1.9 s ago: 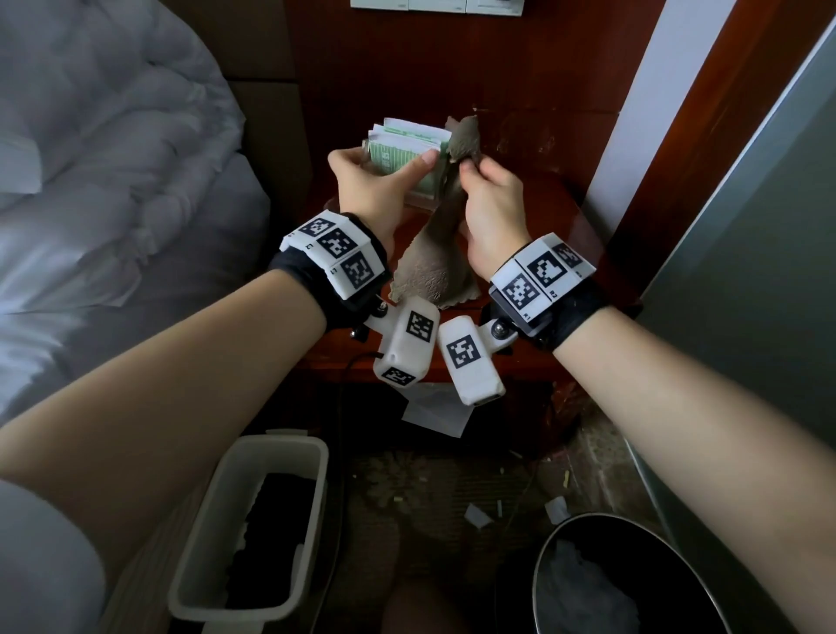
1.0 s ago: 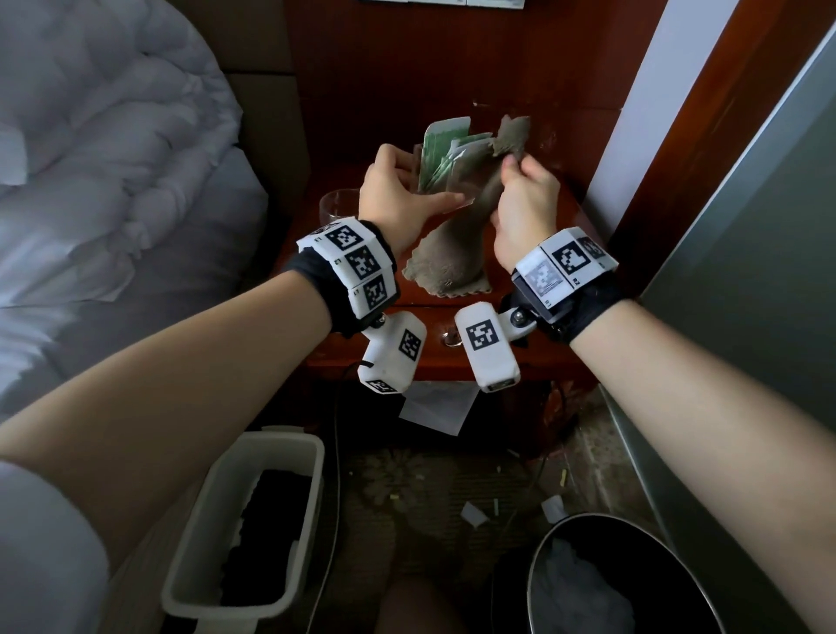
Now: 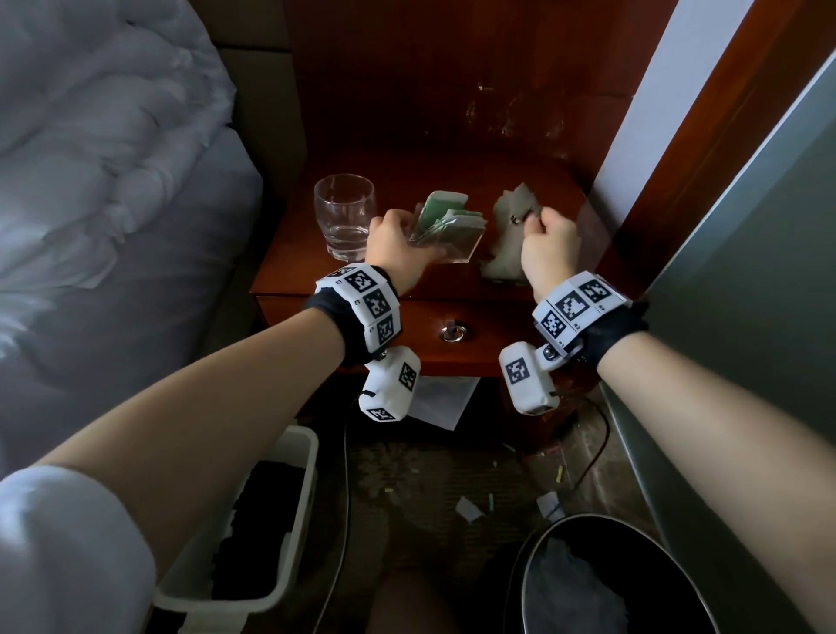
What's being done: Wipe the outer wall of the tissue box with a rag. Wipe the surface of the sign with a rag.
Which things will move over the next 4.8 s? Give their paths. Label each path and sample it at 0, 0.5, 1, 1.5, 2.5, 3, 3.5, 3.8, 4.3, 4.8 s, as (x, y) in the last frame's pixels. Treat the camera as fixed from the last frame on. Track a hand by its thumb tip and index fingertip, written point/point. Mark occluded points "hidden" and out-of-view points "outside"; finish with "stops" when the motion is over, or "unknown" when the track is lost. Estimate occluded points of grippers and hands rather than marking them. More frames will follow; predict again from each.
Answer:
brown rag: (509, 235) (504, 243) (496, 245) hidden hidden hidden (504, 271) (521, 218) outside outside
acrylic sign with printed notice: hidden hidden hidden hidden hidden (76, 158) (345, 123) (389, 7) outside outside
left hand: (447, 245)/(408, 213) (421, 258)/(388, 217) outside unknown
right hand: (535, 215)/(532, 237) (516, 212)/(526, 202) (87, 91)/(74, 72) unknown

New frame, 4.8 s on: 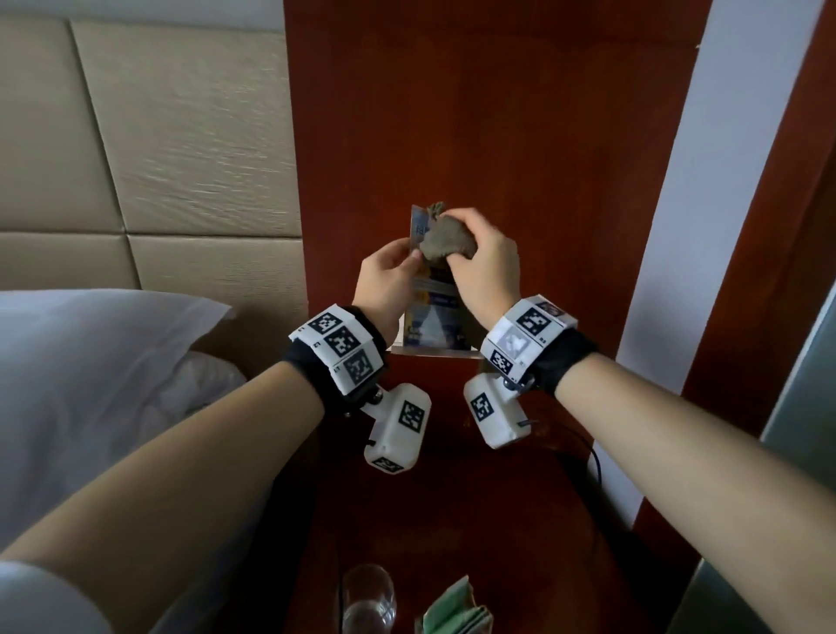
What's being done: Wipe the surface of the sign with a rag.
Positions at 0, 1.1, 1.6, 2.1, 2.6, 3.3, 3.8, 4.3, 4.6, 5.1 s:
brown rag: (447, 241) (433, 283) (397, 376) (402, 397) (401, 409) (450, 337) (470, 357) (446, 381) (432, 378) (420, 378)
acrylic sign with printed notice: (438, 285) (400, 282) (369, 271) (376, 278) (384, 284) (399, 306) (404, 314) (391, 300) (389, 318) (382, 318)
left hand: (418, 251)/(431, 243) (372, 255)/(387, 247) (342, 247)/(352, 236) (347, 253)/(356, 243) (354, 262)/(364, 250) (368, 277)/(377, 267) (372, 280)/(388, 275) (357, 272)/(372, 273) (410, 296)/(371, 302) (404, 274)/(413, 305)
right hand: (454, 248)/(448, 211) (441, 270)/(427, 223) (407, 337)/(370, 312) (415, 349)/(380, 334) (411, 352)/(373, 338) (454, 281)/(442, 268) (464, 304)/(462, 303) (431, 313)/(422, 310) (415, 308)/(407, 301) (407, 304)/(394, 288)

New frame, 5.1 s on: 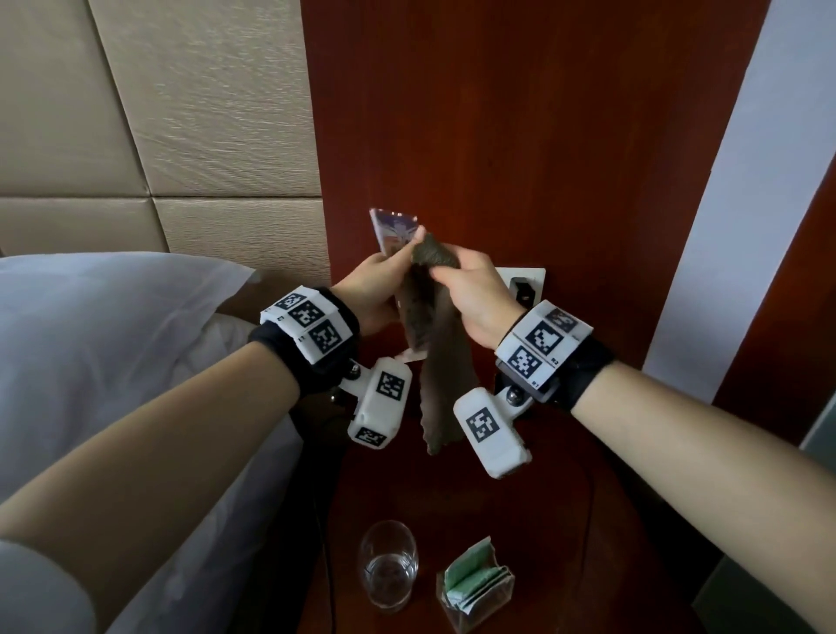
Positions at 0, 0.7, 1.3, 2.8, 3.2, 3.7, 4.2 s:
brown rag: (441, 340) (426, 317) (424, 331) (483, 325) (479, 371) (474, 332) (468, 375)
acrylic sign with printed notice: (402, 277) (392, 266) (400, 284) (418, 317) (410, 291) (422, 306) (412, 299)
left hand: (425, 229)/(436, 264) (382, 205)/(423, 238) (404, 239)/(435, 264) (410, 272)/(417, 281) (397, 243)/(404, 254) (415, 257)/(420, 271) (406, 250)/(411, 267)
right hand: (428, 262)/(415, 245) (418, 281)/(404, 232) (430, 263)/(426, 221) (473, 254)/(467, 255) (471, 303)/(464, 303) (471, 273)/(460, 257) (465, 319)/(449, 307)

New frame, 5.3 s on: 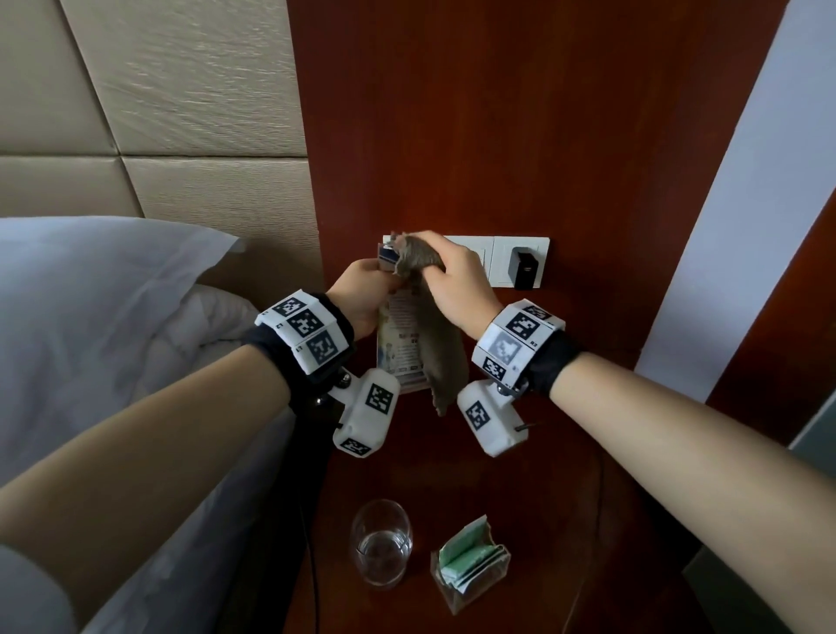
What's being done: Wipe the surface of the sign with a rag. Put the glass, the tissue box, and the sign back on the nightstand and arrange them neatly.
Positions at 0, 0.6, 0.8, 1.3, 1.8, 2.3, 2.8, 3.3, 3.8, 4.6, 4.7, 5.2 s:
brown rag: (436, 327) (510, 355) (539, 407) (516, 459) stops
acrylic sign with printed notice: (402, 320) (420, 340) (424, 353) (412, 376) (413, 388) (404, 385) (384, 382) stops
clear drinking glass: (381, 543) (381, 543) (381, 543) (381, 543) (381, 543) (381, 543) (381, 543) (381, 543) (387, 539) (445, 397) stops
left hand: (410, 280)/(419, 278) (417, 298)/(427, 297) (420, 313)/(431, 309) (407, 338)/(412, 334) (342, 350)/(352, 350) (363, 499)/(362, 447) (363, 500)/(363, 441) (364, 499)/(363, 440) (366, 496)/(362, 439) (367, 497)/(361, 432) (367, 497)/(360, 428) (371, 497)/(358, 419)
right hand: (431, 261)/(406, 235) (512, 285)/(498, 282) (534, 339)/(522, 346) (469, 380)/(470, 361) (440, 374)/(439, 378) (428, 375)/(427, 375) (407, 371)/(407, 373) (399, 396)/(406, 397) (397, 507)/(390, 518) (459, 393)/(458, 405) (452, 386)/(457, 402) (446, 472)/(447, 475)

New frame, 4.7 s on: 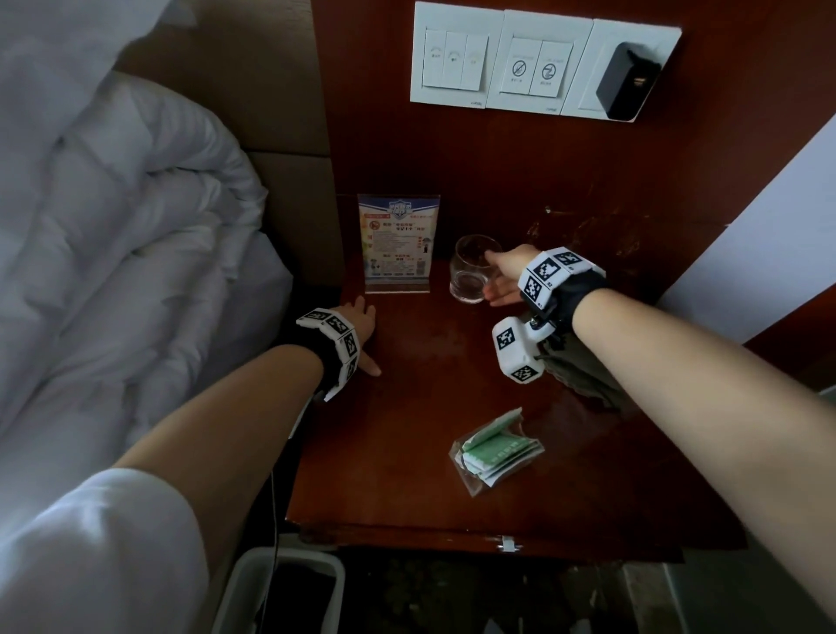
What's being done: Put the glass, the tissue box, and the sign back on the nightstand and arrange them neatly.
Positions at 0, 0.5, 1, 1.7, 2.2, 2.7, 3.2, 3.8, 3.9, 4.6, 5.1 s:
clear tissue box with green packets: (496, 452) (496, 452) (496, 452) (513, 393) (554, 275) (537, 280) stops
brown rag: (583, 369) (583, 369) (583, 369) (583, 369) (583, 369) (583, 369) (583, 369) (548, 411) (546, 416) (542, 402) (569, 424)
left hand: (378, 373)/(368, 297) (382, 373)/(366, 287) (382, 371)/(368, 284) (382, 371)/(366, 284) (380, 371)/(365, 285) (379, 374)/(366, 284) (380, 372)/(367, 282) (396, 371)/(392, 297) (430, 378)/(435, 315) (481, 407)/(505, 380) (505, 395)/(516, 371)
right hand: (485, 256)/(490, 276) (476, 358)/(474, 359) (490, 419)/(473, 418) (512, 367)/(501, 367) (570, 255)/(569, 254) (560, 252)/(548, 254) (561, 297)/(568, 302) (526, 383)/(520, 365) (524, 377)/(517, 363) (529, 441)/(521, 420) (540, 404)/(539, 401)

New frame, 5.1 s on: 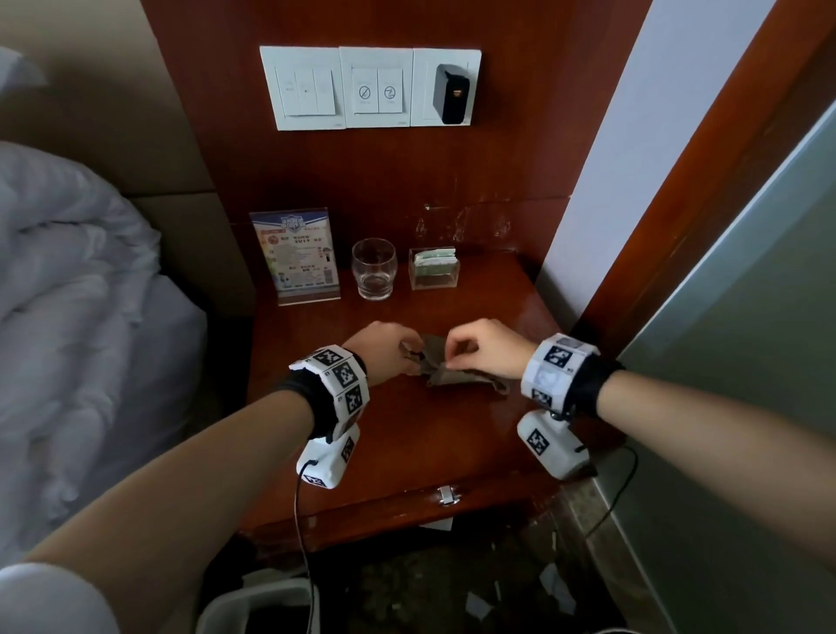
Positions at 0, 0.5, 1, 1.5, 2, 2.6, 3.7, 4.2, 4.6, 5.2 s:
brown rag: (451, 365) (444, 323) (405, 269) (446, 265) (475, 364) (463, 363) (442, 431) (366, 601) outside hidden
left hand: (417, 368)/(424, 347) (438, 264)/(439, 260) (391, 193)/(391, 194) (392, 200)/(395, 206) (431, 348)/(433, 349) (410, 339)/(411, 338) (405, 434)/(391, 431) (327, 551)/(320, 547) outside outside
right hand: (446, 368)/(445, 365) (449, 250)/(453, 249) (447, 246)/(443, 237) (463, 192)/(462, 191) (503, 346)/(497, 340) (478, 332)/(476, 329) (459, 413)/(478, 377) (393, 512)/(401, 476) (294, 631)/(297, 607) outside

